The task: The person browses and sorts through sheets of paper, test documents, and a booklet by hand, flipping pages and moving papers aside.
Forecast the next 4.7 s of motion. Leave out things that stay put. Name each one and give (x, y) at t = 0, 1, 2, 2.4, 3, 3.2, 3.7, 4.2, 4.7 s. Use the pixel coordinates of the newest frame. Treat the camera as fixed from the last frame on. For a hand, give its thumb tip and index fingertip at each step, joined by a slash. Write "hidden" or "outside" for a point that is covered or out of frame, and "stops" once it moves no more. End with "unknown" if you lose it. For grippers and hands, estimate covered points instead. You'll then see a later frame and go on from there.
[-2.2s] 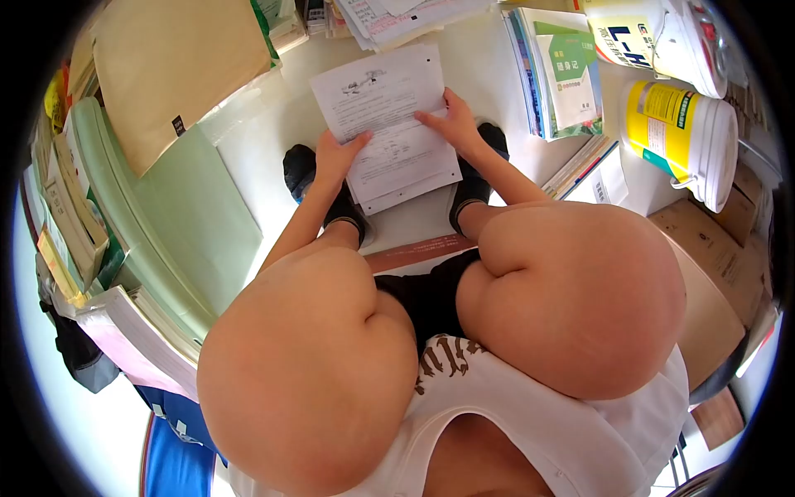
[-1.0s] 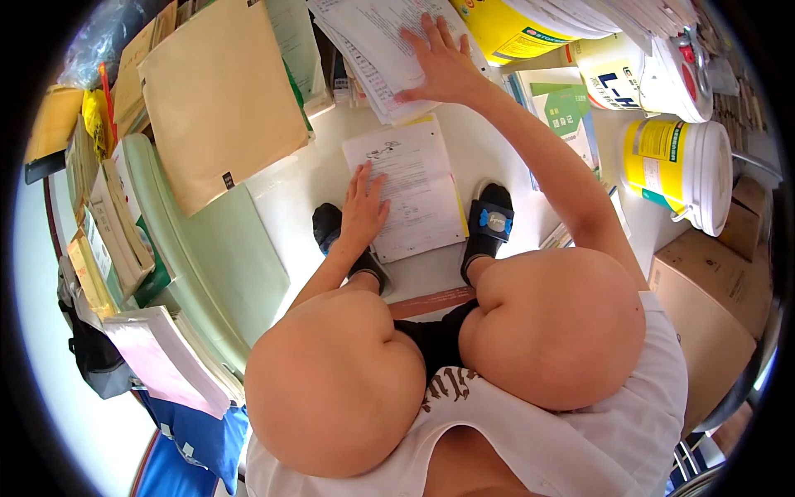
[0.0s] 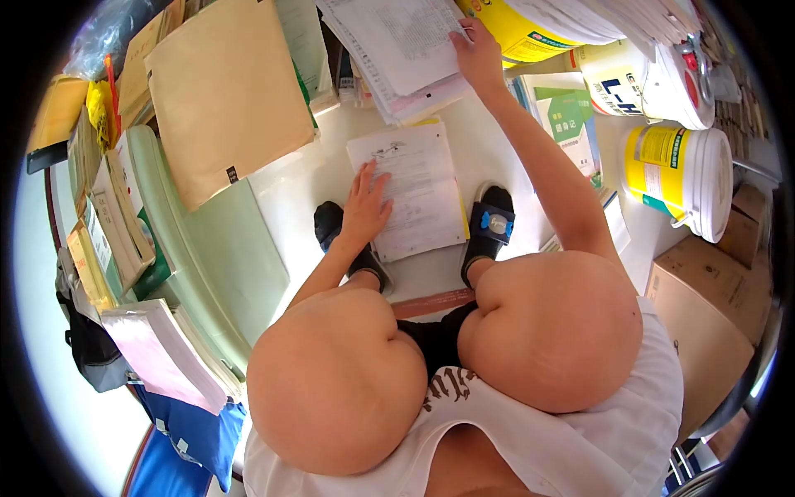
folded answer sheet with QR code: (405, 81) (346, 108) (378, 113) (389, 149) (403, 161) (414, 144) (417, 141) (412, 152) (410, 162)
folded test sheet with dense printed text: (410, 37) (389, 102) (471, 42) (437, 55) stops
left hand: (388, 201)/(387, 177) (380, 127)/(381, 117) (382, 141)/(363, 119) (376, 178)/(367, 150) (380, 191)/(387, 161) (365, 189)/(401, 154) (367, 190)/(409, 160) (376, 188)/(400, 152) (387, 195)/(399, 152)
right hand: (447, 32)/(460, 18) (416, 147)/(410, 103) (497, 58)/(486, 44) (466, 82)/(468, 63) (436, 140)/(436, 122) (438, 141)/(438, 127) (444, 135)/(440, 126) (449, 138)/(434, 124) (436, 145)/(436, 137)

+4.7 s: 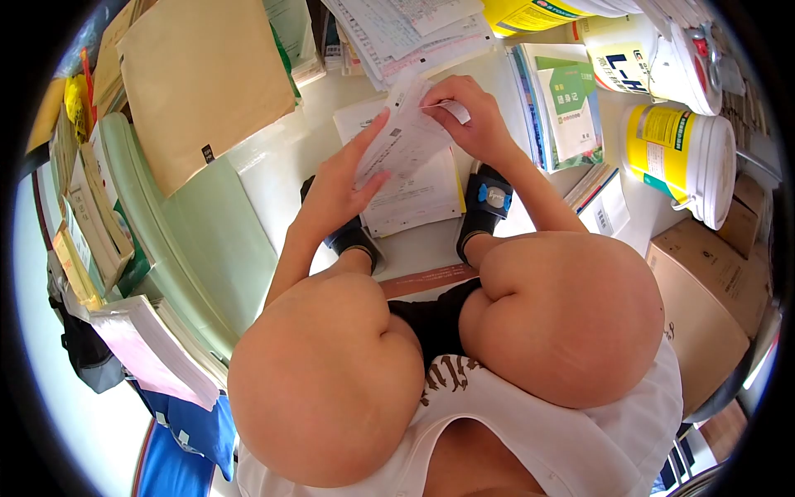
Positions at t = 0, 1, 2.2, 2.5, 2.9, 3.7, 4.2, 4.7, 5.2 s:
yellow booklet with red title band: hidden hidden (342, 134) (342, 134) (342, 134) (342, 134) (342, 134) (342, 134) (412, 146)
folded answer sheet with QR code: (404, 130) (462, 170) (409, 155) (407, 156) (403, 154) (386, 159) (393, 157) (422, 176) (441, 191)
left hand: (377, 167)/(391, 119) (419, 183)/(419, 166) (365, 165)/(351, 154) (379, 163)/(377, 155) (378, 162)/(369, 152) (354, 169)/(342, 158) (361, 167)/(351, 162) (383, 184)/(380, 175) (387, 195)/(386, 186)
right hand: (433, 112)/(432, 103) (445, 111)/(423, 118) (445, 141)/(459, 120) (443, 146)/(458, 122) (435, 152)/(454, 128) (438, 141)/(451, 127) (445, 136)/(453, 119) (450, 128)/(453, 123) (439, 130)/(431, 114)

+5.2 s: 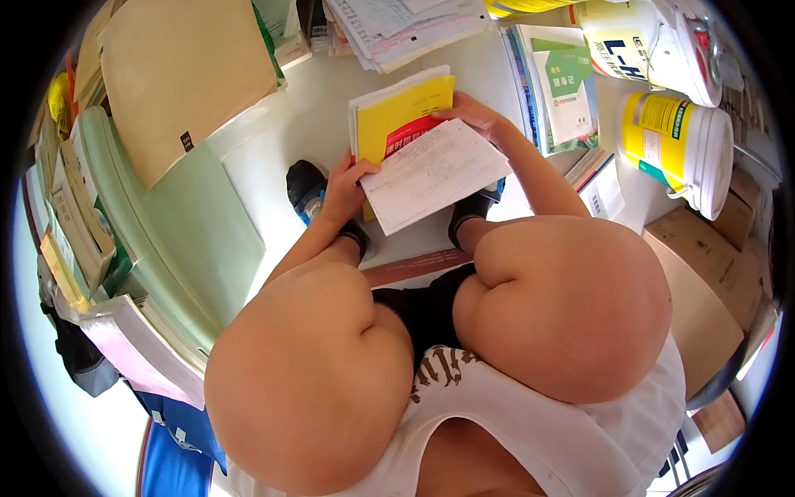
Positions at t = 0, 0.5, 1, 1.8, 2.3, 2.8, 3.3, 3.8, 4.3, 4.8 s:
yellow booklet with red title band: (402, 128) (451, 133) (558, 117) (404, 160) (392, 153) (372, 156) (378, 160) (386, 136) (365, 117) (342, 96)
folded answer sheet with QR code: (432, 174) (371, 145) (381, 153) (351, 205) hidden hidden hidden hidden hidden hidden
left hand: (376, 178)/(375, 169) (345, 162)/(342, 150) (352, 158)/(343, 141) (358, 156)/(356, 144) (350, 142)/(357, 137) (349, 158)/(349, 143) (347, 159)/(348, 147) (347, 170)/(342, 155) (362, 165)/(362, 139) (320, 151)/(310, 130)
right hand: (430, 111)/(422, 95) (457, 121)/(457, 111) (605, 126)/(611, 109) (422, 120)/(421, 118) (411, 112)/(409, 107) (417, 123)/(425, 105) (403, 142)/(398, 128) (416, 151)/(415, 128) (419, 144)/(401, 123) (466, 151)/(440, 120)

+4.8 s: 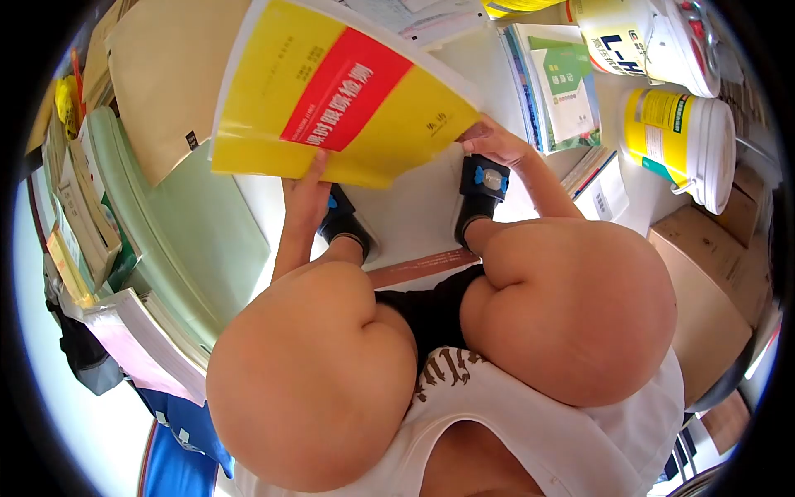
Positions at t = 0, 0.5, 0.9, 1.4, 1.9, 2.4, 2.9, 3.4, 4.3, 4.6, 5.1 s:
yellow booklet with red title band: (342, 97) (382, 106) (404, 138) (405, 142) (406, 141) (407, 139) (387, 133) (376, 143) (384, 174) stops
test papers with diagrams: hidden hidden hidden (403, 121) (394, 147) hidden hidden hidden hidden hidden hidden
folded test sheet with dense printed text: hidden hidden hidden hidden outside outside outside outside outside (342, 82) (332, 106)
left hand: (321, 150)/(311, 130) (281, 153)/(308, 126) (355, 157)/(352, 143) (346, 151)/(347, 136) (334, 139)/(336, 135) (330, 156)/(335, 140) (346, 140)/(343, 128) (347, 143)/(336, 127) (345, 144)/(339, 125) (326, 80)/(349, 70) (358, 123)/(372, 106)
right hand: (464, 148)/(437, 118) (457, 120)/(452, 98) (466, 128)/(461, 108) (455, 129)/(444, 109) (476, 155)/(456, 144) (470, 144)/(465, 133) (432, 162)/(431, 148) (456, 177)/(453, 186) outside (416, 85)/(404, 69) (415, 39)/(403, 13)

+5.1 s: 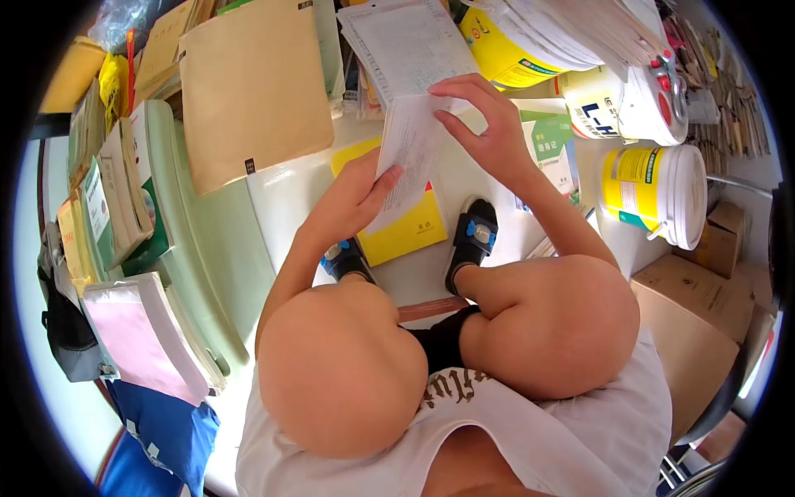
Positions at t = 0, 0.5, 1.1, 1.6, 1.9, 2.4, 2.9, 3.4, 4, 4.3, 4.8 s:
folded test sheet with dense printed text: (405, 152) (412, 145) (453, 179) (419, 139) (414, 157) (404, 187) (383, 196) stops
test sheet with handwritten notes: (410, 47) (410, 47) (410, 47) (410, 47) (410, 47) (410, 47) (410, 47) (410, 47) (403, 63) (403, 68) (427, 136)
left hand: (396, 170)/(405, 160) (395, 169)/(401, 155) (381, 162)/(384, 158) (403, 171)/(404, 148) (413, 189)/(406, 172) (383, 198)/(379, 187) (361, 207)/(353, 204) (363, 199)/(346, 180) (388, 219)/(397, 196) (390, 207)/(395, 185) (369, 156)/(367, 139)
right hand: (442, 116)/(437, 97) (435, 127)/(438, 116) (509, 119)/(512, 112) (475, 97)/(479, 98) (464, 111)/(469, 109) (443, 130)/(449, 127) (429, 74)/(455, 53) (421, 72)/(455, 52) (425, 69)/(449, 54) (471, 84)/(475, 74) (493, 147)/(482, 121)

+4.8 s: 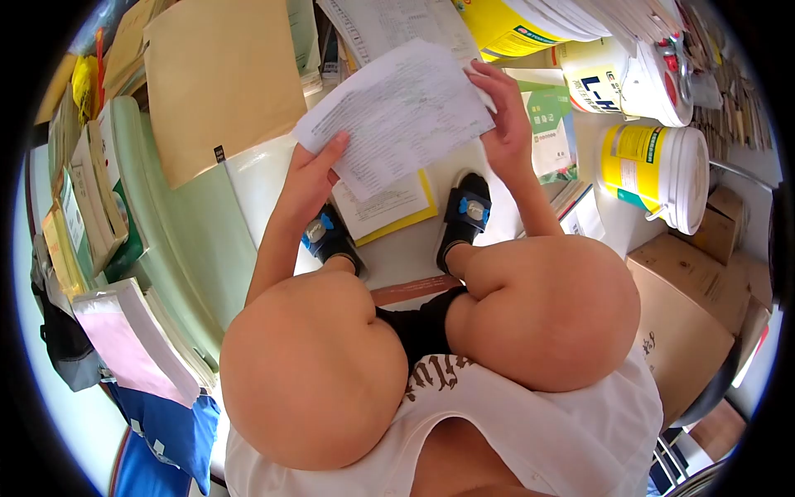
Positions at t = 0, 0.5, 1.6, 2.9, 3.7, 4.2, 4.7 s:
folded test sheet with dense printed text: (383, 203) (383, 203) (383, 203) (340, 178) (350, 173) (355, 173) (376, 168)
test sheet with handwritten notes: (395, 117) (403, 108) (445, 225) (393, 158) (439, 142) (431, 149) (424, 169)
left hand: (345, 134)/(344, 115) (348, 141)/(349, 119) (362, 169)/(362, 163) (331, 172)/(330, 171) (305, 183)/(307, 177) (305, 182)/(306, 177) (336, 173)/(332, 167)
right hand: (486, 120)/(474, 92) (459, 111)/(455, 91) (472, 175)/(479, 160) (433, 141)/(437, 136) (476, 122)/(482, 118) (450, 130)/(455, 125) (410, 141)/(407, 140)

